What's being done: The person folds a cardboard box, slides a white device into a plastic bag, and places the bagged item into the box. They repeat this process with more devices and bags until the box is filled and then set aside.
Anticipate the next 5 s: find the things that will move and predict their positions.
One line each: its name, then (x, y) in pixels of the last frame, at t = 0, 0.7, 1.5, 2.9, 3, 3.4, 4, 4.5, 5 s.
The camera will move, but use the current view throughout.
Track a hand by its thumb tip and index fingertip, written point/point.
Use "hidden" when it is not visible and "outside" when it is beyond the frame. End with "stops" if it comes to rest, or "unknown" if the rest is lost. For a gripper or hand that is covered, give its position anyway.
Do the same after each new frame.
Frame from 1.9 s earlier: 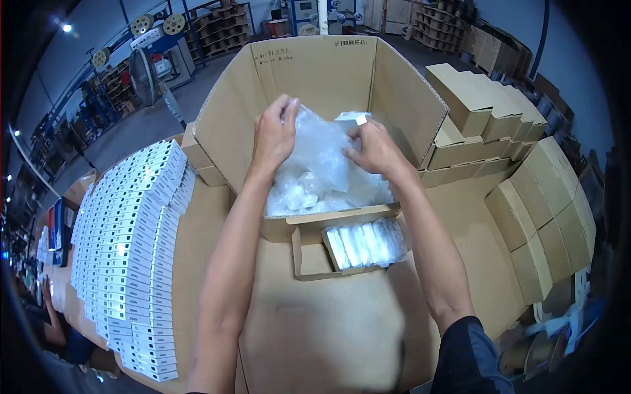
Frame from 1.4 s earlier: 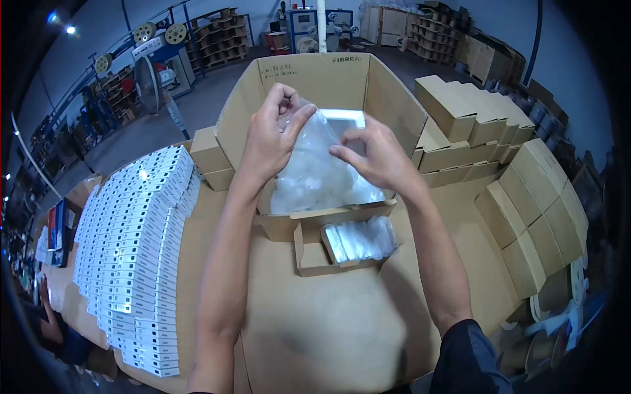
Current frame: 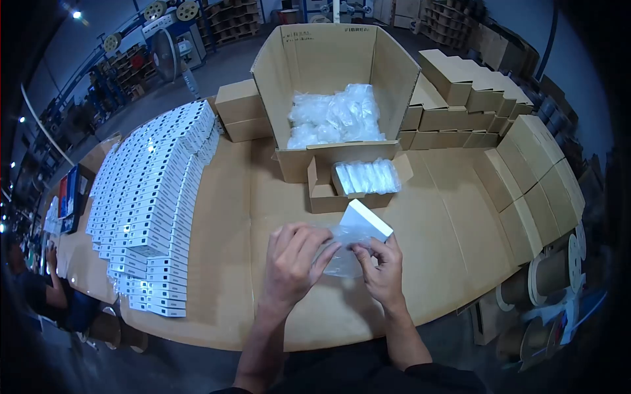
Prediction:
white square device: (365, 226) (356, 256) (382, 218) (334, 231) (331, 232) (326, 234) (308, 240) (311, 241) (313, 260)
clear plastic bag: (342, 250) (331, 265) (326, 257) (322, 262) (322, 261) (319, 259) (311, 258) stops
left hand: (333, 246)/(326, 236) (338, 242)/(330, 220) (335, 272)/(311, 249) (332, 269)/(309, 247) (331, 269)/(309, 248) (330, 268)/(307, 245) (283, 247)/(292, 235) (278, 247)/(284, 231) (290, 248)/(296, 235)
right hand: (351, 248)/(353, 244) (350, 272)/(351, 270) (382, 237)/(388, 214) (344, 223)/(352, 210) (340, 224)/(347, 212) (332, 222)/(337, 209) (329, 223)/(332, 211) (335, 237)/(336, 236) (333, 241)/(333, 241)

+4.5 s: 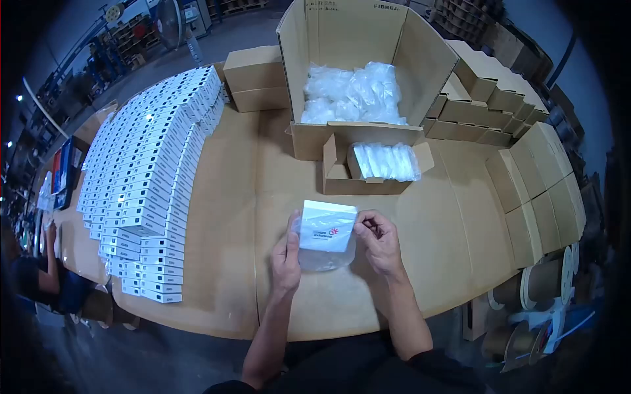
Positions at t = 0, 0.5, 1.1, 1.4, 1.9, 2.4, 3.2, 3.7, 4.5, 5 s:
white square device: (326, 228) (327, 248) (328, 240) (324, 243) (333, 239) (329, 243) (324, 244) (365, 155) (356, 159) (351, 158)
clear plastic bag: (325, 243) (327, 246) (328, 236) (324, 238) (332, 232) (329, 237) (324, 245) (365, 153) (357, 157) (353, 157)
left hand: (290, 232)/(295, 214) (302, 233)/(308, 218) (298, 222)/(297, 213) (296, 217)/(296, 208) (308, 226)/(304, 209) (310, 229)/(318, 226) (319, 252)/(322, 240) (326, 210)/(335, 177) (325, 212)/(325, 176) (310, 231)/(305, 195)
right hand: (354, 225)/(354, 223) (349, 229)/(350, 228) (349, 229)/(353, 224) (334, 245)/(335, 236) (354, 228)/(355, 224) (344, 251)/(336, 238) (347, 255)/(345, 242) (374, 176)/(382, 171) (356, 169)/(361, 173) (354, 179)/(356, 158)

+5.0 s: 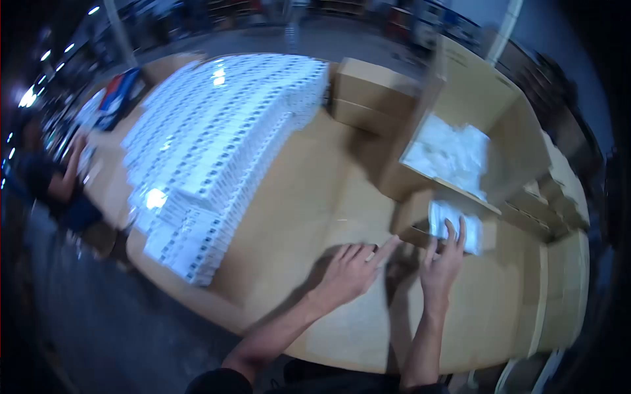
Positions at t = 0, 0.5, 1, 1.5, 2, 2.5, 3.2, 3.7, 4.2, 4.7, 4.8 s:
white square device: (185, 211) (193, 197) (196, 214) (314, 215) (509, 170) (490, 145) (502, 123) (511, 136) (479, 253) (453, 288) (452, 289)
clear plastic bag: hidden hidden hidden hidden (468, 154) (475, 147) (481, 125) (493, 134) (464, 246) (424, 304) (424, 304)
left hand: (377, 270)/(392, 238) (199, 229)/(183, 199) (187, 229)/(187, 211) (306, 249)/(311, 243) (462, 158)/(472, 153) (480, 126)/(476, 120) (488, 95)/(481, 89) (506, 96)/(503, 90) (456, 227)/(449, 225) (403, 277)/(395, 261) (402, 278)/(394, 257)
right hand: (435, 238)/(445, 220) (243, 215)/(220, 190) (234, 205)/(209, 179) (345, 242)/(332, 204) (501, 186)/(498, 176) (484, 149)/(485, 148) (494, 126)/(494, 128) (503, 143)/(500, 144) (464, 269)/(454, 276) (438, 310)/(433, 309) (433, 310)/(434, 310)

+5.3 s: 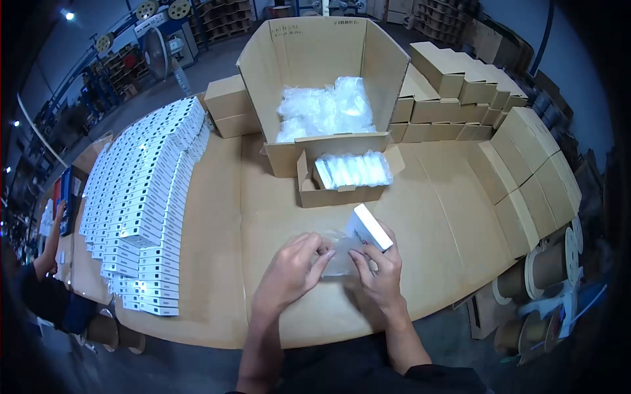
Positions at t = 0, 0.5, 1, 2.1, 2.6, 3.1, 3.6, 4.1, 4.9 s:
white square device: (370, 229) (365, 245) (373, 230) (332, 220) (313, 234) (310, 233) (314, 247) (308, 248) (316, 248)
clear plastic bag: (337, 254) (328, 248) (322, 246) (326, 257) (312, 261) (307, 253) (312, 251) (307, 255) (315, 246)
left hand: (332, 254)/(320, 251) (291, 223)/(280, 210) (329, 260)/(314, 240) (325, 266)/(308, 247) (294, 252)/(301, 245) (281, 248)/(290, 237) (283, 248)/(284, 226) (276, 247)/(275, 223) (280, 241)/(294, 231)
right hand: (352, 254)/(356, 249) (356, 266)/(362, 263) (372, 248)/(364, 240) (344, 217)/(354, 200) (321, 214)/(328, 204) (335, 242)/(334, 238) (344, 234)/(342, 229) (336, 241)/(333, 240) (323, 251)/(331, 229)

